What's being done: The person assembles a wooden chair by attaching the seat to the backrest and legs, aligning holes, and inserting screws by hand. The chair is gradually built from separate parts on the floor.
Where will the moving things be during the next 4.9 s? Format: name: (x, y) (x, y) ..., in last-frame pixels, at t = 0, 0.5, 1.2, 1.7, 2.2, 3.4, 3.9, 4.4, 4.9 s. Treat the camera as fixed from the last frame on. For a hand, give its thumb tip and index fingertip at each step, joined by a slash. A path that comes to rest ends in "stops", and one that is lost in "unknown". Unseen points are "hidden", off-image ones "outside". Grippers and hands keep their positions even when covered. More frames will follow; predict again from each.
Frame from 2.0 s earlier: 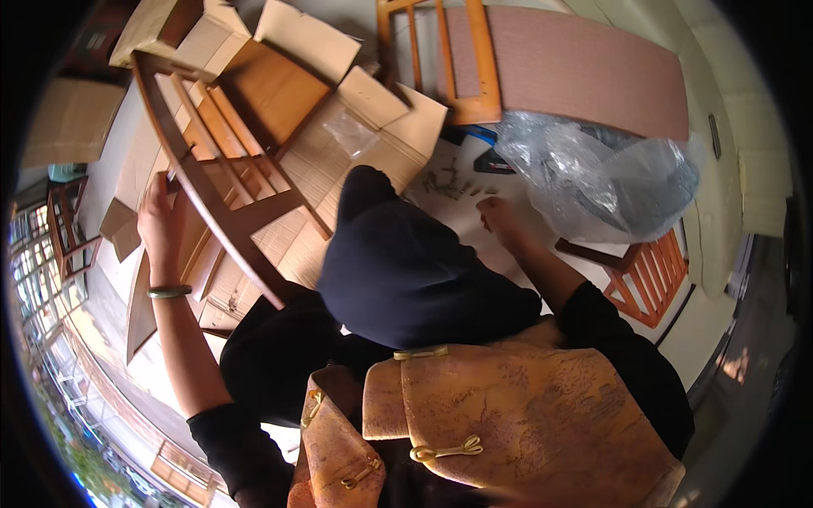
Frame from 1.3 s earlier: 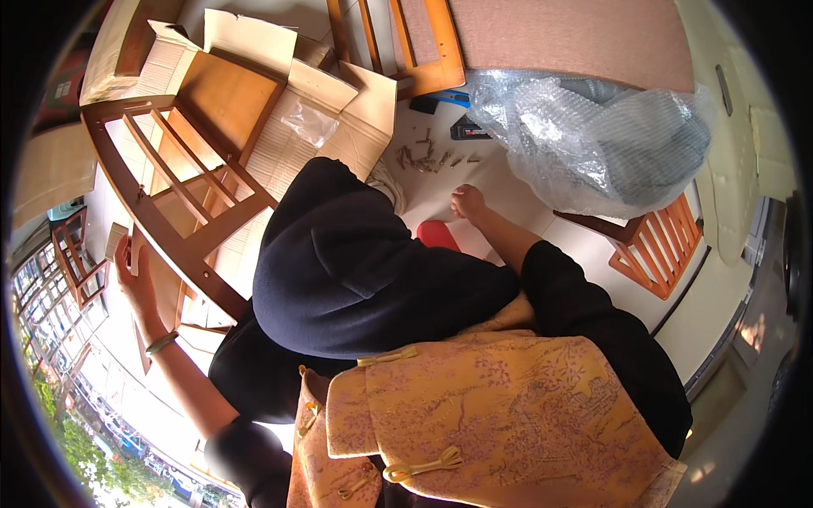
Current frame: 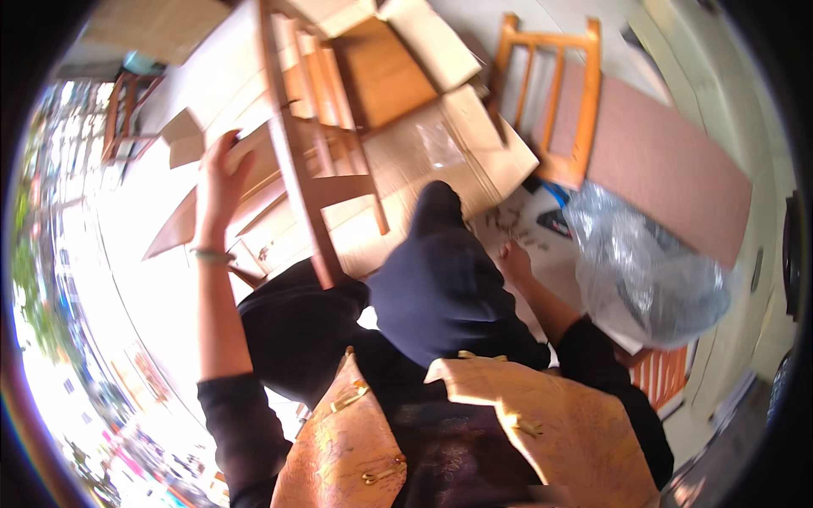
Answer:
long wooden shelf panel: (241, 190) (212, 206) (202, 202) (204, 201) (202, 202) stops
slatted wooden side frame: (318, 140) (311, 121) (321, 120) (319, 121) (319, 120) (319, 127) (318, 127) (322, 130) (324, 131)
small metal hex key: hidden hidden hidden hidden hidden (346, 98) (350, 78) (352, 97) (342, 112)
metal screw: hidden (501, 143) (346, 63) (341, 85) (337, 86) (336, 92) (349, 86) (342, 94) (328, 109)
left hand: (249, 154)/(239, 133) (273, 128)/(268, 122) (287, 120)/(280, 113) (296, 119)/(281, 113) (305, 114)/(293, 110) (305, 113)/(300, 109) (306, 117)/(301, 112) stops
right hand: (498, 252)/(500, 248) (507, 133)/(500, 117) (349, 70)/(350, 70) (346, 83)/(345, 85) (336, 89)/(336, 90) (344, 110)/(346, 86) (340, 60)/(345, 77) (346, 114)/(358, 123) (326, 115)/(349, 104)

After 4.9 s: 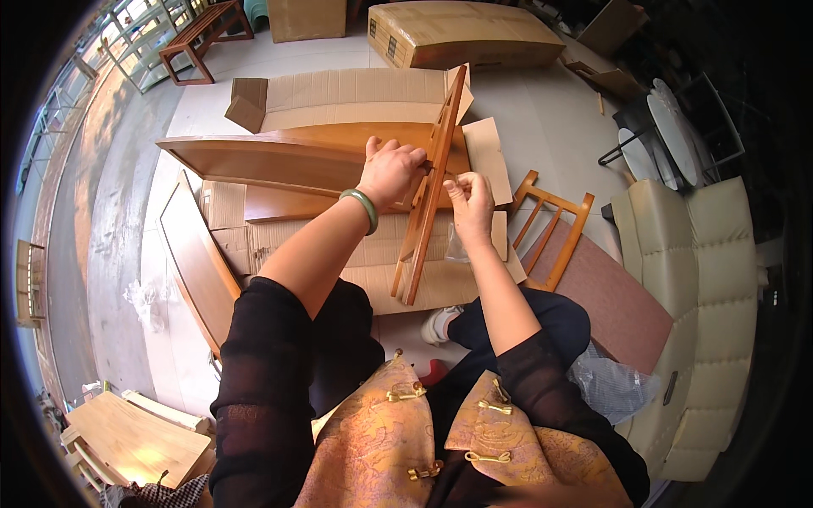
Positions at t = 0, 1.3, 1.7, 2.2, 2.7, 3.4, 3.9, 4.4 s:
slatted wooden side frame: (432, 185) (434, 171) (429, 167) (426, 173) stops
small metal hex key: (453, 182) (460, 142) (445, 156) (441, 159) (443, 177) (441, 172) (441, 149) (437, 164)
metal screw: (446, 174) hidden (440, 157) (437, 155) (434, 163) (430, 160) (430, 163) hidden
left hand: (421, 171)/(418, 165) (424, 151)/(419, 148) (414, 161)/(408, 153) (406, 165)/(404, 152) (414, 203)/(403, 139) (395, 163)/(393, 156) stops
right hand: (446, 177)/(458, 180) (456, 144)/(450, 128) (444, 153)/(446, 146) (447, 150)/(442, 159) (432, 184)/(441, 150) (434, 176)/(443, 164) (437, 149)/(437, 142) (436, 163)/(434, 171)

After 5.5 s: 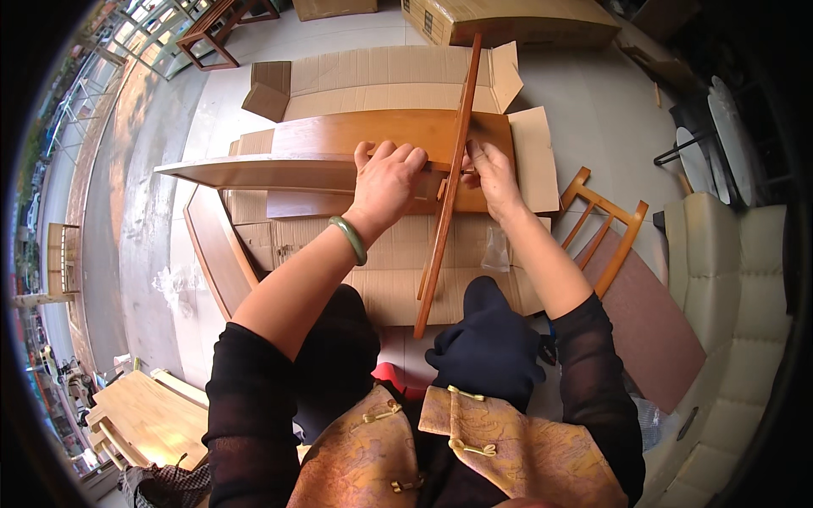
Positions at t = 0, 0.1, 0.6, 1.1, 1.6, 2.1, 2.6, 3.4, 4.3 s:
small metal hex key: (469, 163) (470, 154) (472, 168) (472, 182) (469, 156) (469, 165) (474, 180) (469, 156) (473, 186)
right hand: (475, 136)/(464, 158) (472, 153)/(473, 147) (473, 165)/(472, 164) (473, 189)/(474, 168) (468, 132)/(462, 158) (463, 166)/(471, 149) (475, 183)/(471, 167) (470, 162)/(465, 142) (474, 194)/(475, 167)

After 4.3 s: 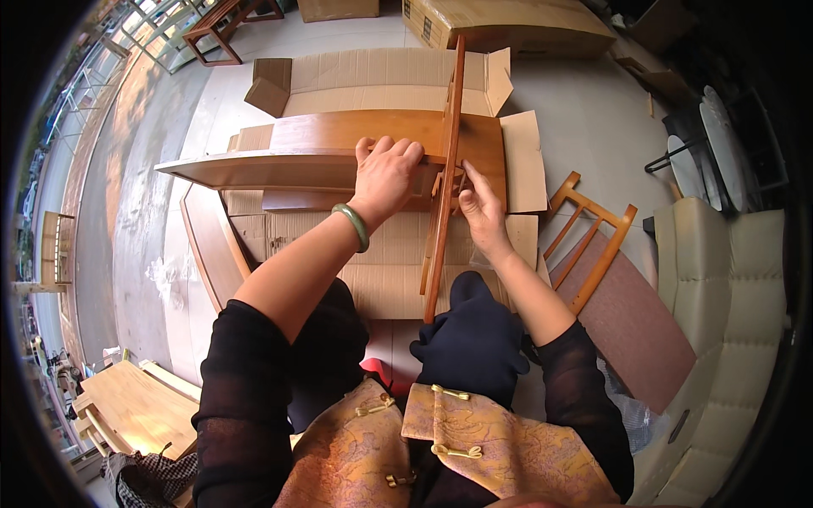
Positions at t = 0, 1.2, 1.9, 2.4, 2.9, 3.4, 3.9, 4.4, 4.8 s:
long wooden shelf panel: (295, 171) (298, 168) (296, 168) (309, 167) (302, 165) (302, 165) (318, 159) (313, 159) (311, 159)
small metal hex key: (461, 179) (468, 161) hidden hidden hidden hidden hidden hidden hidden
metal screw: hidden hidden hidden hidden hidden (458, 201) (438, 201) stops
left hand: (417, 164)/(412, 157) (419, 166)/(417, 160) (419, 161)/(417, 154) (408, 163)/(404, 153) (385, 144)/(396, 122) (396, 153)/(384, 143) (385, 167)/(371, 154) stops
right hand: (461, 186)/(463, 162) (464, 161)/(463, 148) (463, 166)/(458, 168) (474, 230)/(466, 236) (635, 162)/(654, 161) (458, 203)/(456, 204) (444, 202)/(446, 200) stops

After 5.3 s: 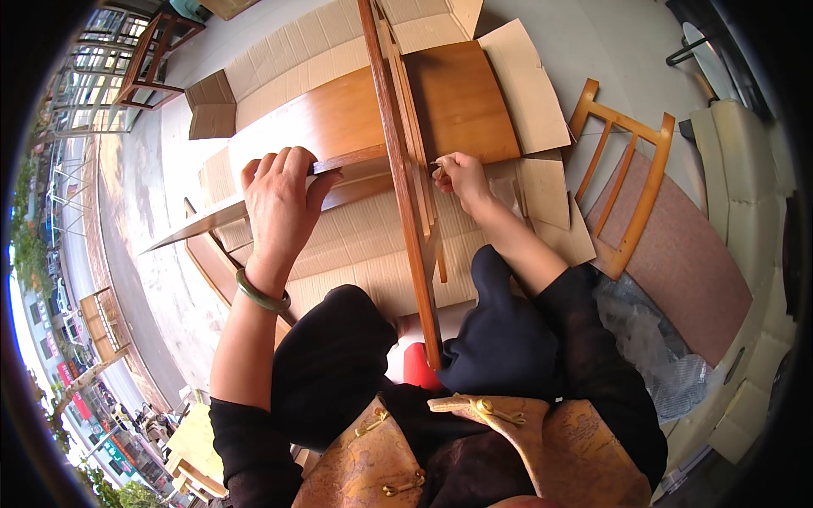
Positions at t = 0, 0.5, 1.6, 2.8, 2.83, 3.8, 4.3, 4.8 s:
long wooden shelf panel: (248, 203) (262, 204) (258, 223) (257, 221) stops
slatted wooden side frame: (406, 171) (408, 176) (424, 211) (415, 224) (413, 223) (412, 214) stops
metal screw: (432, 163) (432, 167) (441, 197) (435, 206) (435, 205) (435, 198) (433, 201) (428, 199)
left hand: (334, 172)/(310, 170) (356, 184)/(337, 175) (376, 215)/(353, 208) (363, 228)/(343, 217) (363, 227)/(343, 217) (361, 220)/(341, 211) stops
right hand: (439, 159)/(438, 160) (432, 168)/(442, 169) (448, 192)/(444, 212) (441, 209)/(449, 193) (441, 208)/(449, 194) (438, 180)/(439, 198) (436, 203)/(446, 191) (438, 197)/(435, 204)

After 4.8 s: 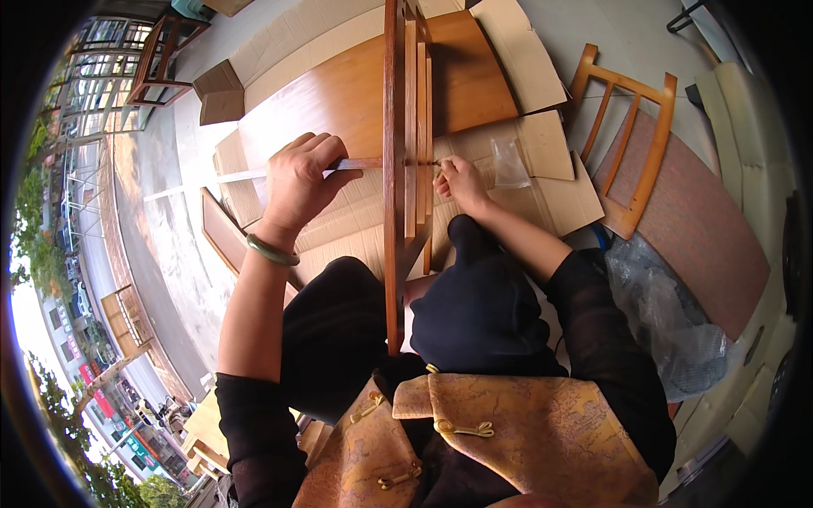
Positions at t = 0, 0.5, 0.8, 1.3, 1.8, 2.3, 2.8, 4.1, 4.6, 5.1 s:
small metal hex key: (440, 164) (444, 167) (447, 163) (433, 173) (435, 178) (444, 167) (440, 168) (443, 167) (441, 168) (437, 180)
right hand: (441, 160)/(439, 167) (441, 154)/(442, 167) (441, 168)/(452, 153) (436, 168)/(434, 183) (436, 186)/(440, 174) (444, 155)/(442, 168) (441, 175)/(444, 161) (442, 156)/(439, 171) (440, 177)/(445, 165) (437, 170)/(438, 184)

